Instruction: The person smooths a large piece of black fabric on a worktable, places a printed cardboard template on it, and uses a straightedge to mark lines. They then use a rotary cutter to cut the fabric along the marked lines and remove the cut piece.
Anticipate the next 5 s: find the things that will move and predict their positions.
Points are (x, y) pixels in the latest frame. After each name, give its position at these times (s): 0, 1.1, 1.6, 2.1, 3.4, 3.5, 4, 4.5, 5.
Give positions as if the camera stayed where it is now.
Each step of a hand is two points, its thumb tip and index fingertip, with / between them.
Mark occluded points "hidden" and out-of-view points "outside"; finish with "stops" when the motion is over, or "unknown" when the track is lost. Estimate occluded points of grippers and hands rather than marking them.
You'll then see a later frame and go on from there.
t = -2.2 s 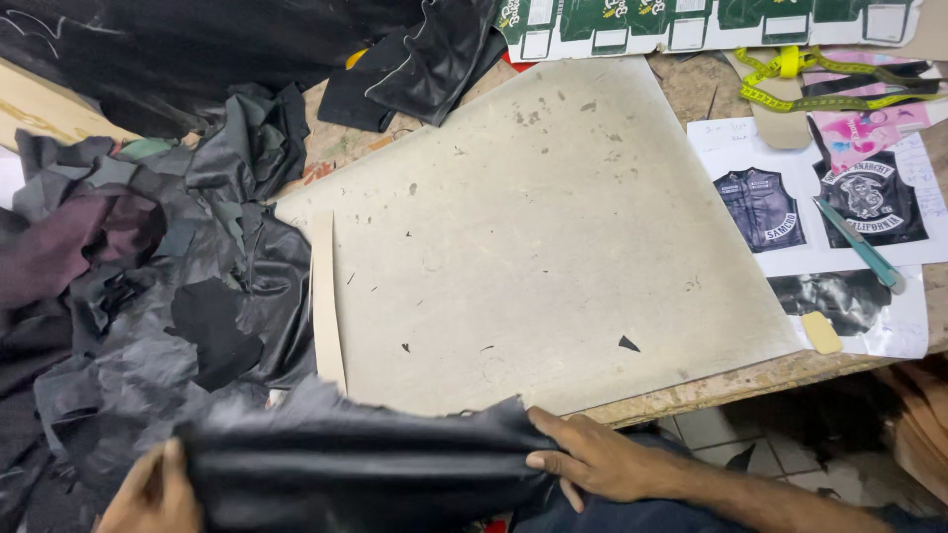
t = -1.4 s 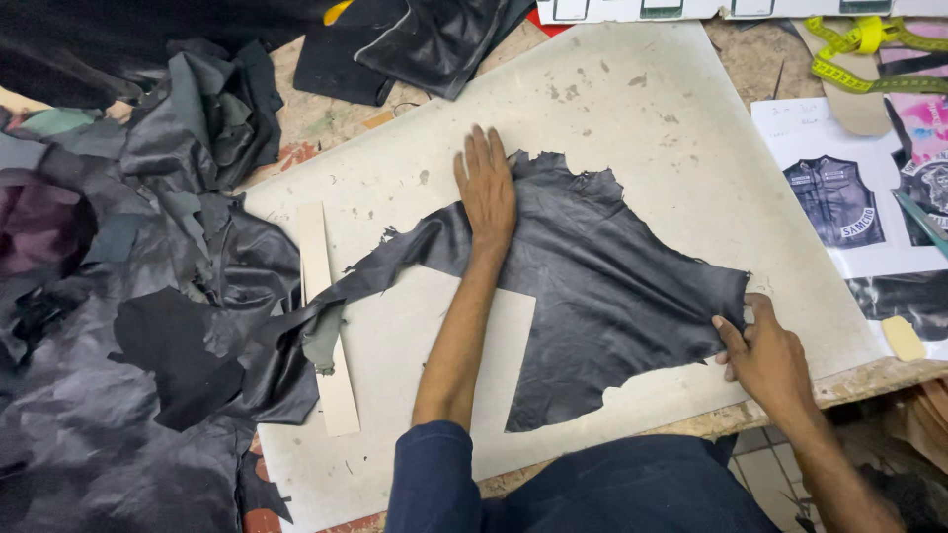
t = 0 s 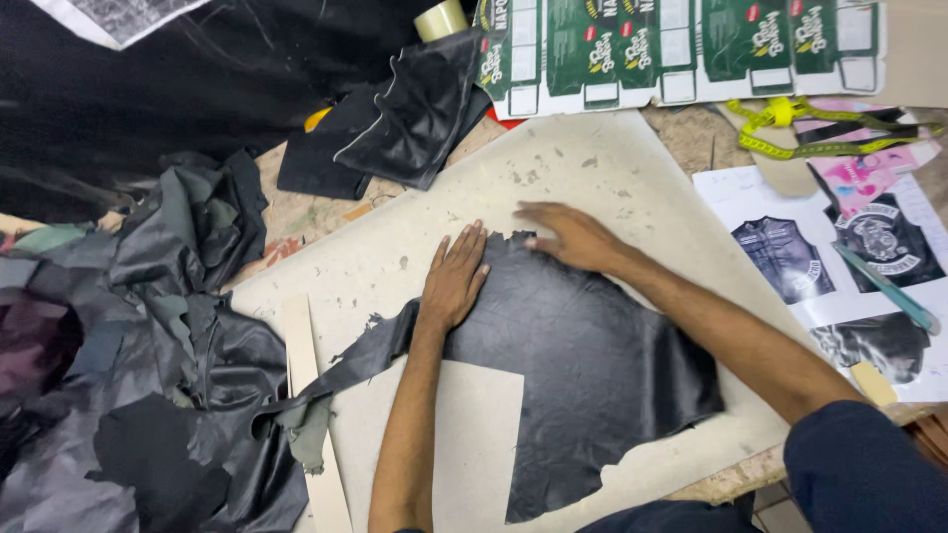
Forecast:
black leather piece: (578, 355) (507, 334) (504, 333) (494, 319) (563, 293) (565, 292) (561, 275) stops
printed cardboard template: (681, 52) (681, 52) (681, 52) (579, 31) (436, 443) (438, 441) (485, 457) (485, 453) (469, 459)
left hand: (487, 269)/(483, 230) (618, 428)/(607, 361) (614, 398)/(583, 373) (626, 375)/(582, 367) outside outside outside outside (544, 333)/(487, 303)

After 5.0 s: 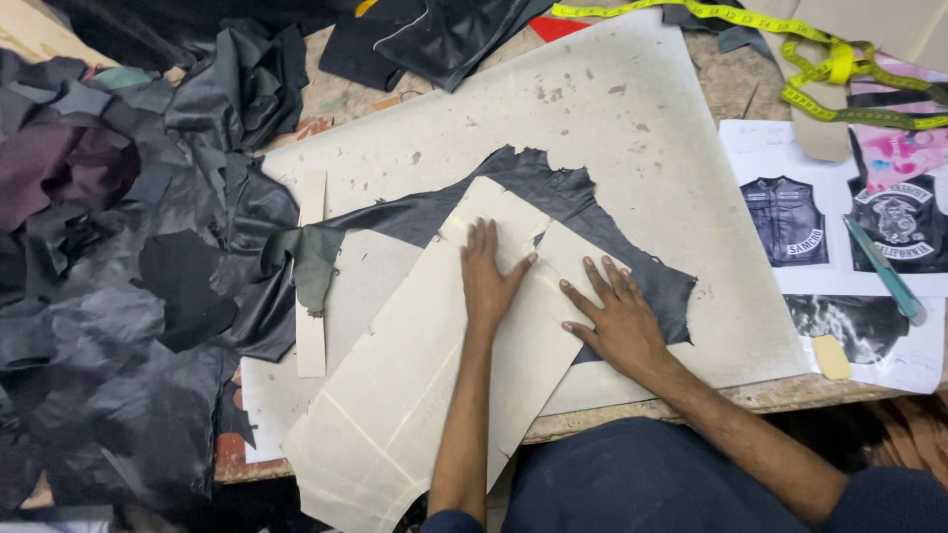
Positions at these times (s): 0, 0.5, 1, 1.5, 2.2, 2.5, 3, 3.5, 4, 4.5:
printed cardboard template: (444, 355) (453, 347) (456, 345) (453, 352) (458, 347) (462, 346) (457, 346) stops
yellow tailor's chalk: (831, 357) (831, 357) (831, 357) (831, 357) (831, 357) (828, 351) (624, 238) (578, 225) (476, 167) (468, 171)
left hand: (536, 255)/(489, 216) (546, 234)/(489, 188) (541, 231)/(483, 188) (536, 225)/(477, 180) (555, 232)/(475, 177) (557, 233)/(475, 176) (561, 248)/(478, 181) (573, 257)/(488, 192) (579, 260)/(494, 195) (569, 258)/(487, 194)
right hand: (564, 327)/(560, 282) (568, 319)/(570, 275) (568, 318)/(569, 272) (563, 313)/(564, 268) (793, 352)/(812, 313) (794, 352)/(807, 317) (623, 252)/(615, 225) (604, 244)/(588, 217) (501, 179)/(487, 161) (849, 382)/(843, 342)

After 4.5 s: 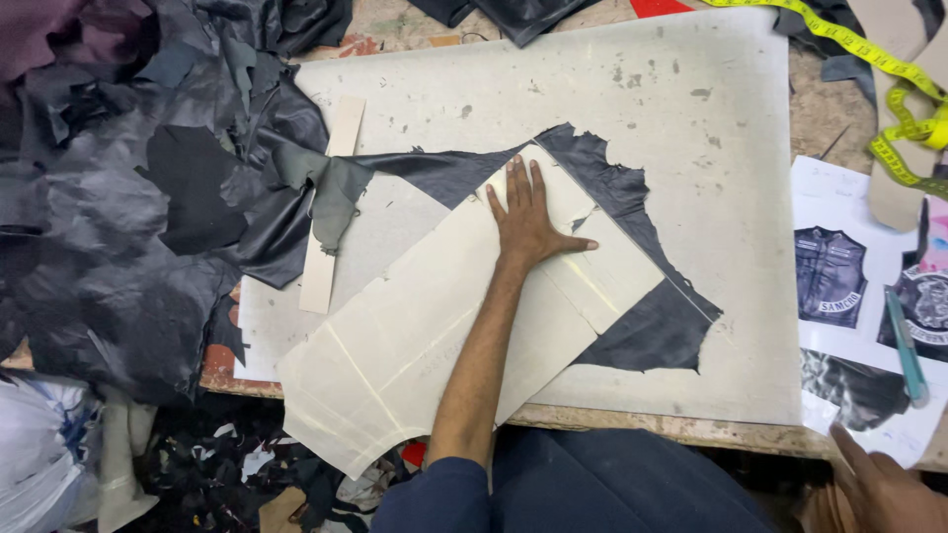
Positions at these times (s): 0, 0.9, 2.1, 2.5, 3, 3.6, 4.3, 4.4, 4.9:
black leather piece: (610, 200) (610, 200) (610, 200) (619, 214) stops
printed cardboard template: (467, 311) (480, 312) (463, 310) (463, 312) (479, 325) (483, 319) (479, 329) (477, 328) (485, 324)
yellow tailor's chalk: (522, 142) (507, 147) (601, 299) (728, 336) (666, 380) (680, 402) (695, 463) (692, 462) (699, 409)
left hand: (595, 252)/(528, 164) (608, 247)/(548, 169) (604, 244)/(546, 162) (599, 243)/(542, 161) (611, 257)/(554, 176) (612, 259)/(555, 173) (608, 263)/(553, 178) (606, 264)/(553, 180) (615, 269)/(559, 187)
right hand: (826, 436)/(833, 398) (541, 142)/(531, 137) (638, 290)/(620, 266) (731, 336)/(729, 307) (656, 370)/(651, 330) (663, 384)/(654, 348) (683, 438)/(669, 419) (682, 446)/(666, 423) (702, 398)/(684, 379)

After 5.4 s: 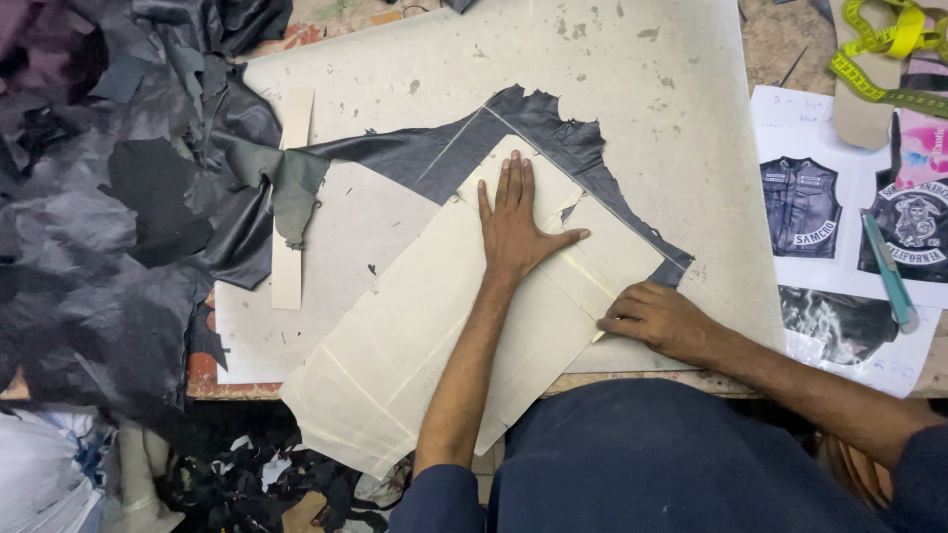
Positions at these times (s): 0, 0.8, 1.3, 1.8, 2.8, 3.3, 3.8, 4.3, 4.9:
printed cardboard template: (467, 306) (465, 314) (430, 348) stops
yellow tailor's chalk: (600, 335) (649, 287) (652, 355) (635, 352) (640, 364) (618, 367) (608, 367) (600, 320) (530, 266)
left hand: (590, 239)/(522, 161) (584, 250)/(519, 168) (531, 304)/(471, 224) (529, 303)/(469, 225) (524, 303)/(465, 223) (522, 307)/(466, 223) (522, 311)/(468, 224) stops
right hand: (622, 332)/(601, 325) (671, 298)/(661, 282) (670, 364)/(658, 348) (643, 368)/(630, 331) (642, 378)/(630, 336) (620, 379)/(613, 326) (612, 377)/(599, 318) (605, 326)/(602, 293) (544, 273)/(535, 247)

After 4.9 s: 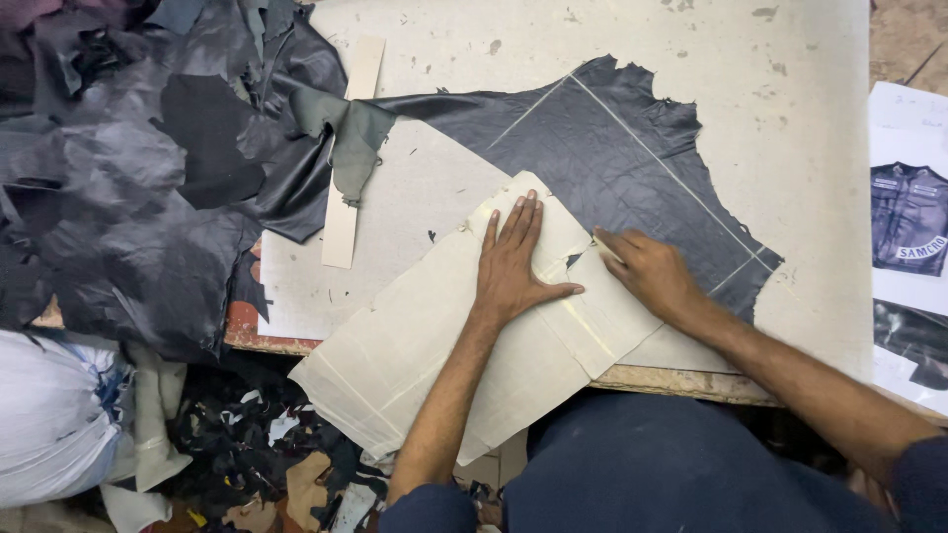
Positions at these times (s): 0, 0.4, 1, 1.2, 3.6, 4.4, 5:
yellow tailor's chalk: (604, 249) (533, 169) (522, 155) (600, 244) (859, 267) stops
teal utility knife: outside outside outside outside outside (881, 224) (672, 304)
left hand: (583, 296)/(537, 203) (584, 297)/(536, 206) (582, 294)/(536, 202) (580, 292)/(534, 200) (807, 434)/(801, 408) (679, 297)/(596, 257) (673, 302)/(608, 252)
right hand: (605, 258)/(599, 230) (537, 183)/(528, 154) (525, 164)/(513, 137) (599, 249)/(588, 222) outside (865, 218)/(868, 206) (679, 290)/(648, 289)

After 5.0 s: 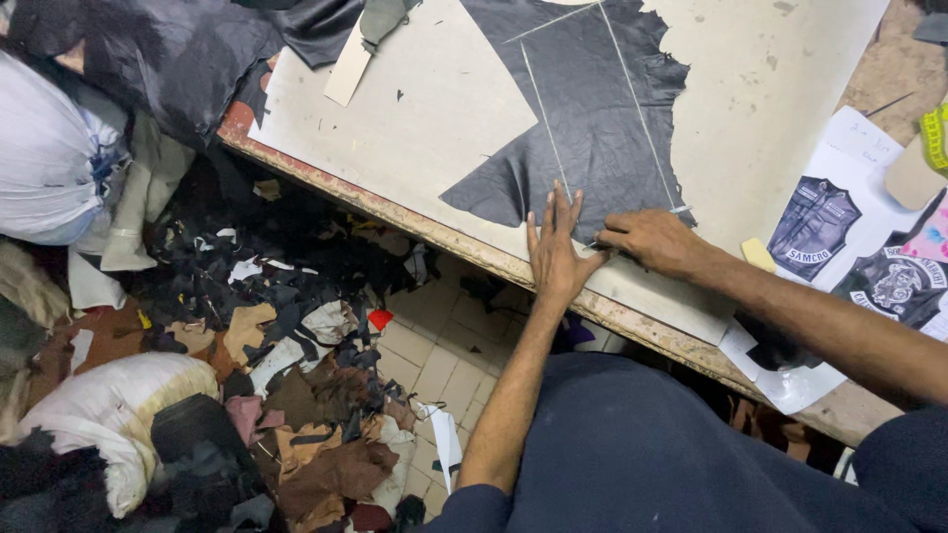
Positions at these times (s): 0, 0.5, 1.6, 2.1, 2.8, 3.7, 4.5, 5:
black leather piece: (588, 121) (588, 121) (588, 121) (588, 121) (588, 121) (593, 126) (603, 137) (611, 157)
teal utility knife: (604, 243) (843, 182) (545, 62) (558, 103) (604, 243) (614, 208) (593, 54) (551, 77)
left hand: (613, 258)/(576, 189) (615, 252)/(571, 184) (537, 69)/(560, 35) (537, 69)/(567, 40) (552, 34)/(561, 25) (516, 190)/(501, 182) (541, 72)/(524, 3) (546, 82)/(524, 22)
right hand: (622, 249)/(597, 237) (762, 209)/(750, 196) (546, 78)/(548, 55) (558, 112)/(557, 92) (601, 247)/(602, 228) (622, 220)/(638, 189) (616, 69)/(597, 52) (567, 85)/(550, 75)

